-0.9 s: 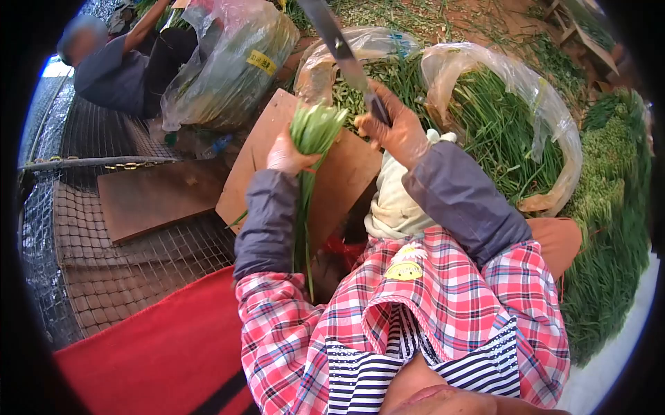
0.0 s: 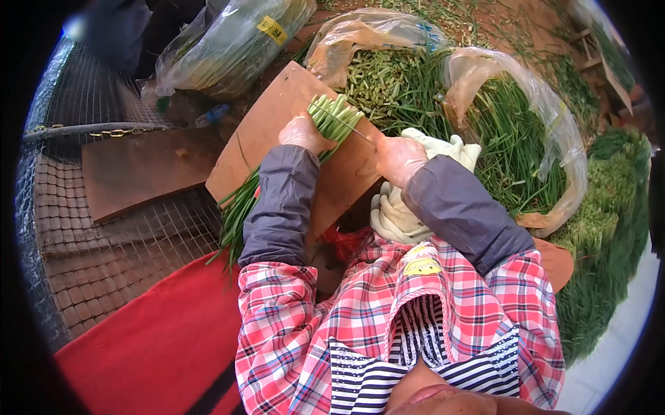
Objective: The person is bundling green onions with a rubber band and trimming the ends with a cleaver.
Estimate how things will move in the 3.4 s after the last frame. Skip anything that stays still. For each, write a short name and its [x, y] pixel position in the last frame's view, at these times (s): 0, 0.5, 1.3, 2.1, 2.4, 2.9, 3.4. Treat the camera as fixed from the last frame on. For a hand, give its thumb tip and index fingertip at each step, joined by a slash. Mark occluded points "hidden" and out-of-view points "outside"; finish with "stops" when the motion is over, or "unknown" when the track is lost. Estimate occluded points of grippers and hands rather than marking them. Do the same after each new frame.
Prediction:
bunch of green onions: [301, 150] [301, 151] [301, 148] [297, 156] [298, 174] [296, 194] [285, 205]
steel cleaver with dark handle: [352, 129] [341, 116] [333, 115] [347, 97] [364, 81] [351, 81] [290, 96]
left hand: [332, 145]/[307, 121] [332, 143]/[309, 121] [332, 144]/[308, 119] [331, 153]/[304, 105] [325, 187]/[293, 147] [333, 203]/[314, 167] [329, 208]/[312, 175]
right hand: [372, 171]/[380, 149] [368, 141]/[372, 138] [361, 136]/[362, 137] [380, 123]/[381, 119] [381, 111]/[383, 104] [379, 115]/[375, 100] [330, 105]/[305, 92]

